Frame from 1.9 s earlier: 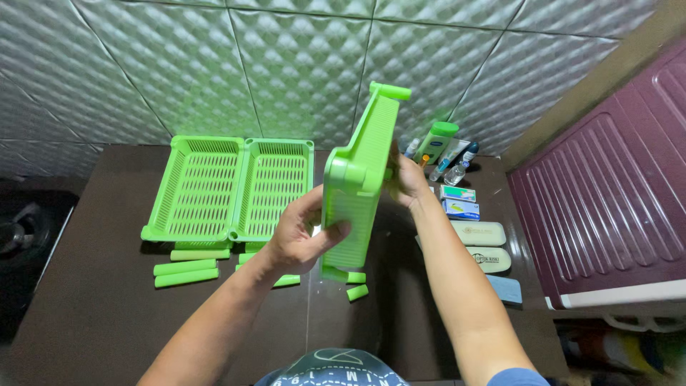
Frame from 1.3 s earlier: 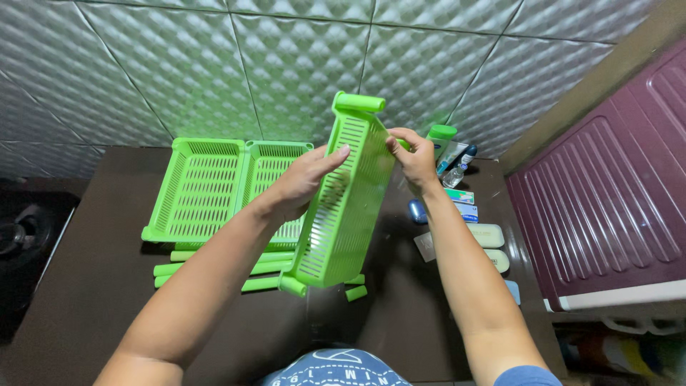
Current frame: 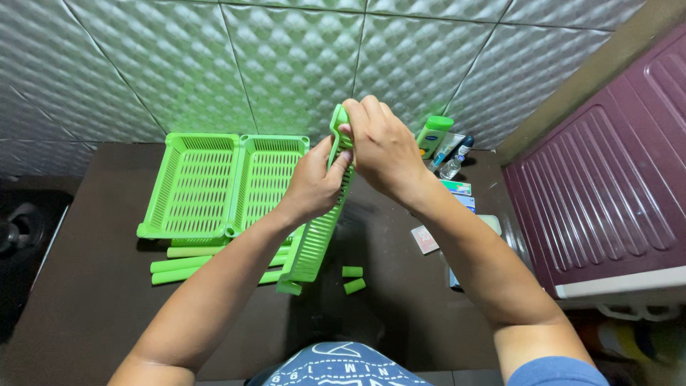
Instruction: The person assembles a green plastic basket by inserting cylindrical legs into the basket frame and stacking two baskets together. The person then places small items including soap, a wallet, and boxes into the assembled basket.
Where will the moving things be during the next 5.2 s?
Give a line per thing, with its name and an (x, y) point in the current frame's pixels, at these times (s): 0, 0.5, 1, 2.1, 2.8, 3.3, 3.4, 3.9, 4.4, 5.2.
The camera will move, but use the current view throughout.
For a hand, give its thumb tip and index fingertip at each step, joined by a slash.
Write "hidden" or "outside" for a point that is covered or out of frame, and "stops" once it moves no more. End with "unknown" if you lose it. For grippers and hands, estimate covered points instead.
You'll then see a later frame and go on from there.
green slotted plastic basket: (322, 209) (322, 211) (314, 181) (342, 169) (356, 171) (351, 174) (352, 173) (351, 175) (339, 157) (339, 161)
short green plastic leg: hidden hidden (370, 206) (354, 264) stops
short green plastic leg: hidden hidden (340, 97) (400, 105) hidden hidden hidden hidden (427, 120) (353, 253)
left hand: (349, 152)/(352, 147) (347, 152)/(349, 147) (319, 131)/(327, 126) (346, 182)/(355, 169) (363, 149)/(369, 157) (355, 150)/(360, 157) (354, 153)/(357, 158) (353, 151)/(355, 156) (336, 137)/(338, 148) (336, 147)/(342, 152)
right hand: (340, 127)/(345, 109) (332, 126)/(344, 113) (368, 210)/(369, 196) (409, 82)/(389, 92) (368, 112)/(369, 103) (364, 116)/(367, 109) (364, 116)/(368, 109) (358, 116)/(367, 111) (425, 125)/(420, 107) (352, 261)/(350, 245)

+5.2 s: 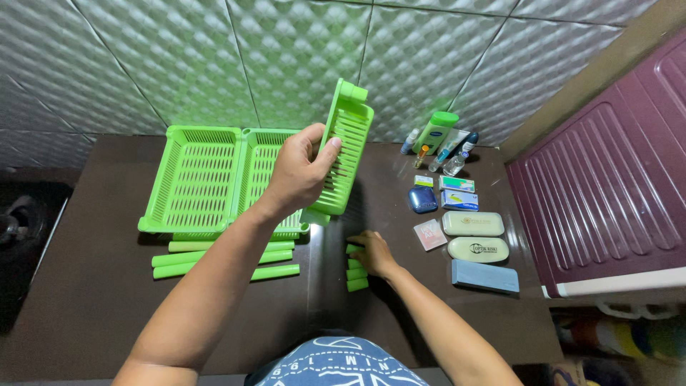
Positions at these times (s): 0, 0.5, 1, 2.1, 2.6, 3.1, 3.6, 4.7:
green slotted plastic basket: (341, 155) (358, 161) (370, 171) (349, 185) stops
left hand: (338, 141)/(344, 146) (359, 159)/(361, 155) (389, 222)/(384, 217) (353, 235)/(354, 232) (350, 233)/(350, 231) (328, 262)/(322, 248) (314, 313)/(318, 293) (336, 247)/(337, 224)
right hand: (353, 257)/(350, 241) (348, 257)/(350, 248) (443, 167)/(412, 167) (380, 213)/(380, 206) (377, 212)/(378, 205) (404, 251)/(406, 252) (385, 278)/(386, 265) (350, 259)/(352, 246)

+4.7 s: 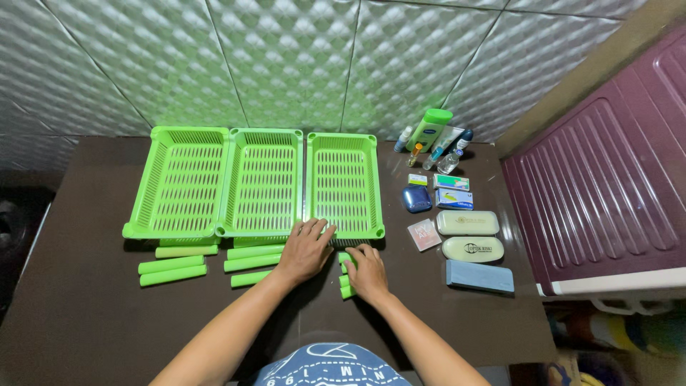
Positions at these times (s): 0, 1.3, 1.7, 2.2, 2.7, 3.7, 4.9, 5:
green slotted plastic basket: (343, 186) (347, 176) (352, 175) (353, 175) (354, 179) (355, 169) (357, 152) (355, 152)
short green plastic leg: (346, 256) (360, 248) (397, 212) (395, 209) (394, 217) hidden (350, 246) (350, 246)
left hand: (331, 250)/(332, 226) (322, 220)/(330, 216) (324, 213)/(329, 206) (326, 214)/(327, 212) (319, 216)/(322, 212) (334, 227)/(334, 212) (361, 174)/(354, 160) (357, 178)/(352, 165)
right hand: (345, 262)/(348, 249) (360, 253)/(362, 243) (396, 218)/(399, 206) (390, 215)/(406, 185) (385, 232)/(385, 192) (387, 224)/(377, 203) (358, 272)/(358, 257) (356, 275)/(354, 262)

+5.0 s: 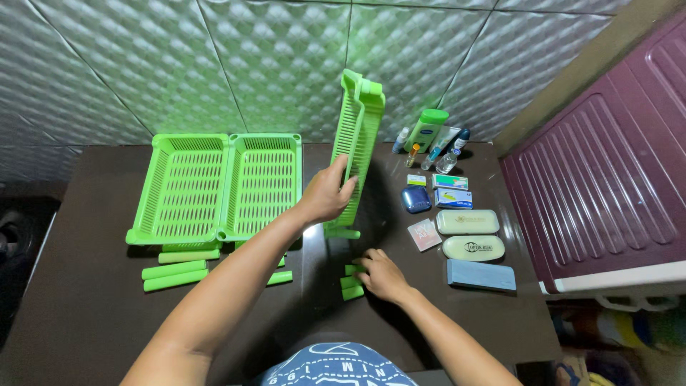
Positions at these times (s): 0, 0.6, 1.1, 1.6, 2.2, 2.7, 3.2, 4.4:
green slotted plastic basket: (353, 152) (352, 168) (364, 164) (363, 171) (363, 176) (355, 170) (348, 171) (342, 160)
short green plastic leg: (353, 269) (400, 186) (399, 128) (384, 130) hidden hidden hidden (336, 217)
left hand: (355, 178)/(350, 165) (346, 196)/(343, 187) (350, 203)/(349, 189) (347, 208)/(345, 192) (346, 214)/(348, 193) (321, 117)/(341, 152) (354, 132)/(351, 133) (343, 136)/(341, 133)
right hand: (357, 275)/(355, 262) (403, 192)/(407, 180) (399, 135)/(397, 119) (367, 136)/(364, 110) (359, 125)/(361, 129) (333, 167)/(337, 153) (323, 209)/(319, 184) (360, 282)/(354, 270)

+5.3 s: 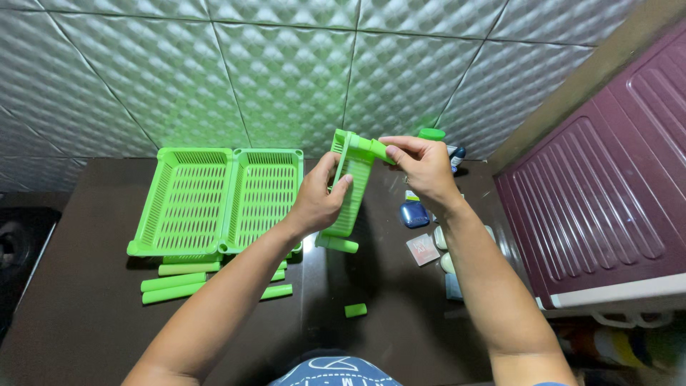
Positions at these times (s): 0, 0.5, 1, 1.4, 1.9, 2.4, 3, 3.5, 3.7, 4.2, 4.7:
green slotted plastic basket: (347, 188) (349, 184) (362, 193) (356, 205) (344, 193) (332, 180) (336, 185) (342, 191) (345, 191) (353, 199) (356, 205)
short green plastic leg: (383, 151) (383, 157) (384, 164) (378, 173) (338, 264) stops
short green plastic leg: (355, 310) (355, 310) (355, 310) (355, 310) (355, 310) (357, 311) (385, 211) (389, 127) (393, 128) (403, 134) (394, 137)
left hand: (350, 176)/(351, 166) (352, 183)/(353, 162) (357, 189)/(359, 171) (350, 192)/(363, 184) (351, 171)/(358, 171) (335, 171)/(339, 166) (338, 178)/(341, 178) (346, 189)/(348, 187) (348, 190)/(350, 187) (355, 200)/(356, 196) (359, 205)/(360, 202)
right hand: (387, 149)/(380, 140) (384, 151)/(375, 143) (395, 128)/(358, 152) (382, 143)/(359, 159) (313, 271)/(307, 246) (350, 323)/(352, 297) (381, 216)/(385, 205) (383, 131)/(385, 112) (385, 133)/(389, 115) (392, 119)/(387, 108) (411, 105)/(376, 121)

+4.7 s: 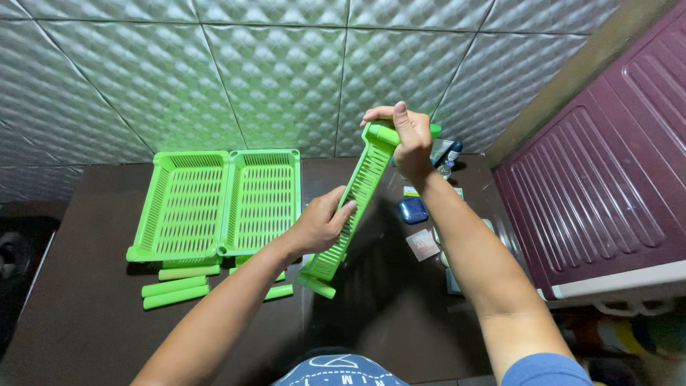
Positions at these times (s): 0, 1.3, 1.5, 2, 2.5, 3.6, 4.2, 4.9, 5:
green slotted plastic basket: (352, 204) (367, 175) (366, 183) (365, 210) (381, 251) (356, 274) (368, 284) (353, 289) (351, 287)
long green plastic tube: (273, 292) (273, 292) (273, 292) (273, 292) (273, 292) (273, 292) (258, 300) (248, 288) (250, 288)
left hand: (354, 204)/(355, 201) (293, 183)/(274, 164) (291, 201)/(287, 189) (292, 204)/(298, 188) (338, 183)/(348, 178) (290, 268)/(288, 254) (279, 296)/(272, 267) (255, 292)/(260, 266) (255, 291)/(258, 268)
right hand: (403, 102)/(369, 119) (435, 196)/(432, 167) (437, 207)/(433, 178) (438, 210)/(446, 184) (405, 231)/(403, 220) (401, 282)/(394, 278) (411, 304)/(408, 298) (395, 308)/(392, 303) (392, 306)/(389, 301)

